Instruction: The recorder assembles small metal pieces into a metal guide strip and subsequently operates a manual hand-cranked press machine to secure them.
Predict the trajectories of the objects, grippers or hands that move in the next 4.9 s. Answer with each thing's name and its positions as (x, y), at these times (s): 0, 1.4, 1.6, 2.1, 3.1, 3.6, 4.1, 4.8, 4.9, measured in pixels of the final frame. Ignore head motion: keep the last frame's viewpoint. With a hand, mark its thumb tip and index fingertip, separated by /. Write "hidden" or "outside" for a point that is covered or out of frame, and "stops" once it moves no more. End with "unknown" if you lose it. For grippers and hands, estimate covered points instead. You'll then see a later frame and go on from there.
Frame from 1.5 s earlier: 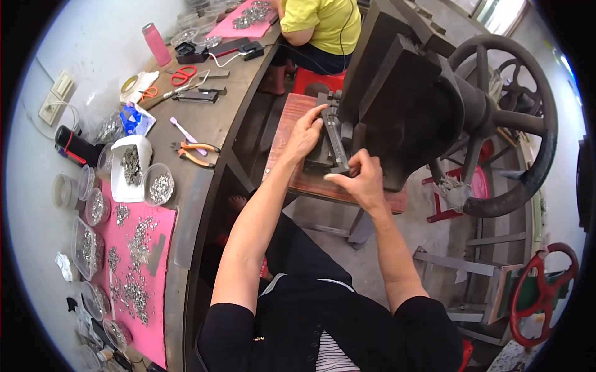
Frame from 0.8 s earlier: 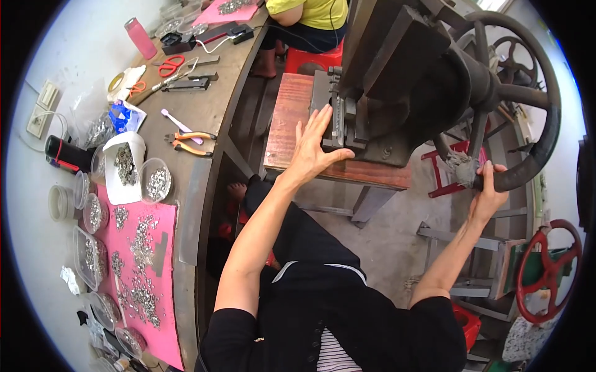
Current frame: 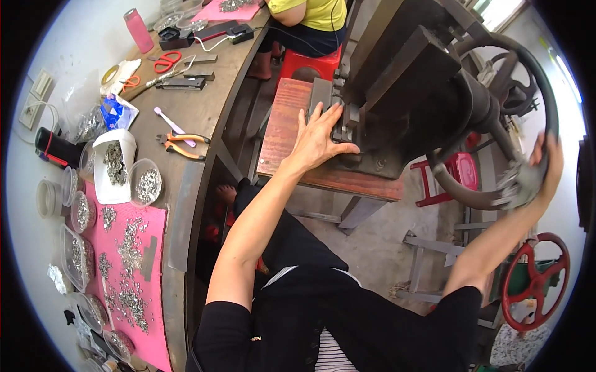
long hinged metal guide jig: hidden (346, 120) (343, 123) (343, 124) (177, 283) (164, 289) (164, 315) stops
large dark press handwheel: (492, 116) (501, 122) (498, 119) (505, 116) (352, 358) stops
right hand: (547, 136)/(540, 139) (544, 101)/(549, 88) (543, 102)/(548, 89) (545, 111)/(550, 99) (189, 248)/(173, 253) (183, 266)/(160, 258) (179, 268)/(161, 259) (168, 265)/(161, 267) (168, 266)/(161, 270)

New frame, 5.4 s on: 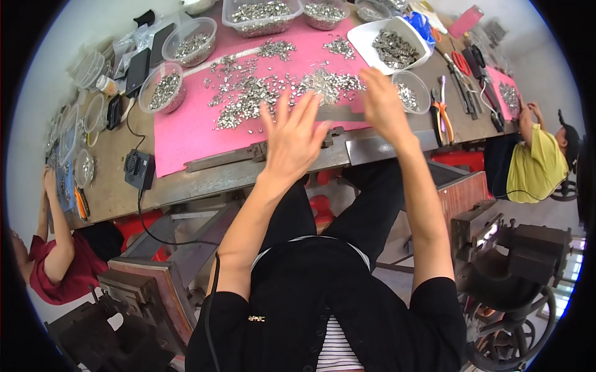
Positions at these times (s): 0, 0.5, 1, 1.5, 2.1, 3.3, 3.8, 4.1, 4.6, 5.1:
long hinged metal guide jig: (260, 152) (260, 152) (260, 152) (260, 152) (260, 152) (278, 146) (275, 147) (273, 147) (270, 149) (266, 149)
left hand: (325, 124)/(316, 97) (336, 132)/(338, 118) (336, 110)/(334, 104) (331, 111)/(330, 108) (307, 140)/(305, 135) (288, 136)/(288, 131) (278, 138)/(281, 134) (280, 137)/(283, 132) (279, 134)/(276, 126) (252, 136)/(221, 117)
right hand: (364, 89)/(362, 72) (364, 126)/(356, 113) (357, 117)/(356, 110) (356, 114)/(356, 108) (336, 129)/(339, 124) (355, 104)/(357, 102) (355, 107)/(357, 104) (356, 103)/(359, 101) (314, 140)/(312, 135) (314, 137)/(314, 129)

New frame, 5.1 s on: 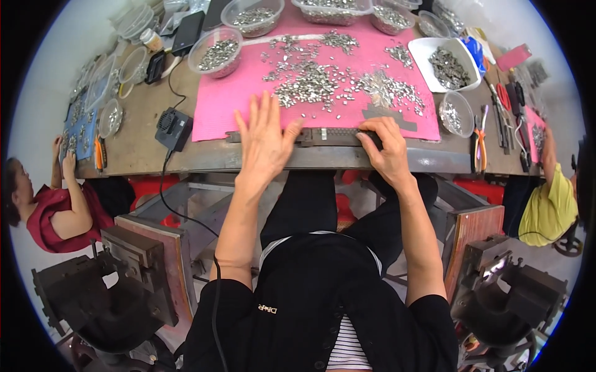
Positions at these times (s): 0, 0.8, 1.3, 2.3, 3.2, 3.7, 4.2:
left hand: (301, 120)/(270, 94) (280, 111)/(278, 105) (285, 114)/(281, 108) (287, 114)/(285, 114) (287, 114)/(284, 111) (330, 135)/(329, 129) (293, 112)/(287, 93)
right hand: (361, 134)/(364, 127) (311, 106)/(309, 102) (311, 107)/(311, 105) (339, 135)/(340, 131) (299, 109)/(301, 107) (346, 135)/(347, 130) (344, 126)/(341, 121)

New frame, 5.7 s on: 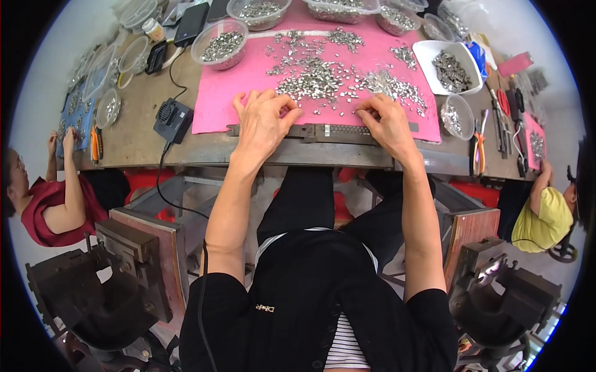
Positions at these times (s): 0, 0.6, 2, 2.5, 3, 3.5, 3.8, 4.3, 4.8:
left hand: (298, 113)/(291, 111) (289, 111)/(287, 110) (286, 114)/(281, 111) (288, 114)/(283, 111) (287, 111)/(283, 109) (344, 133)/(343, 128) (338, 127)/(341, 122) (289, 105)/(286, 102) (295, 105)/(292, 103)
right hand: (361, 111)/(362, 108) (359, 116)/(362, 112) (353, 137)/(350, 130) (318, 107)/(312, 103) (309, 102)/(312, 99) (357, 133)/(361, 129) (360, 132)/(361, 127) (353, 131)/(358, 125) (402, 126)/(404, 124)

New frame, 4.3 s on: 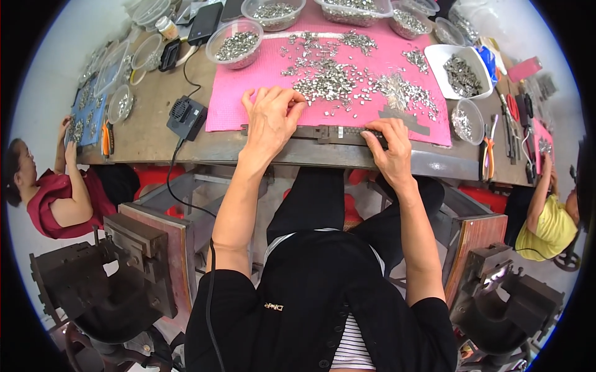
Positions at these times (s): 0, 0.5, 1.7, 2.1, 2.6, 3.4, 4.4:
long hinged metal guide jig: (325, 134) (325, 134) (353, 134) (340, 133) stops
left hand: (303, 105)/(300, 102) (309, 105)/(305, 104) (361, 134)/(360, 124) (350, 141)/(345, 117) (335, 145)/(331, 121) stops
right hand: (365, 133)/(370, 127) (414, 129)/(415, 127) (415, 129)/(418, 122) (421, 134)/(421, 126) (421, 138)/(423, 131) (417, 135)/(420, 132) (389, 135)/(391, 128)

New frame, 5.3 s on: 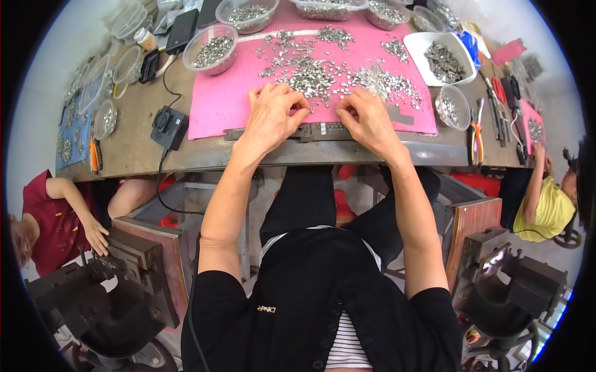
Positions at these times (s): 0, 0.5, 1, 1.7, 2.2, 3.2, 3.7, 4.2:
left hand: (305, 113)/(303, 109) (300, 113)/(299, 108) (326, 129)/(325, 123) (328, 127)/(325, 121) (332, 106)/(330, 98) (336, 112)/(334, 108) (336, 121)/(336, 115) (336, 91)/(334, 86)
right hand: (339, 114)/(342, 111) (339, 117)/(342, 115) (344, 99)/(345, 96) (339, 128)/(340, 124) (343, 93)/(344, 88) (351, 99)/(349, 94) (353, 100)/(354, 97) (352, 124)/(355, 122)

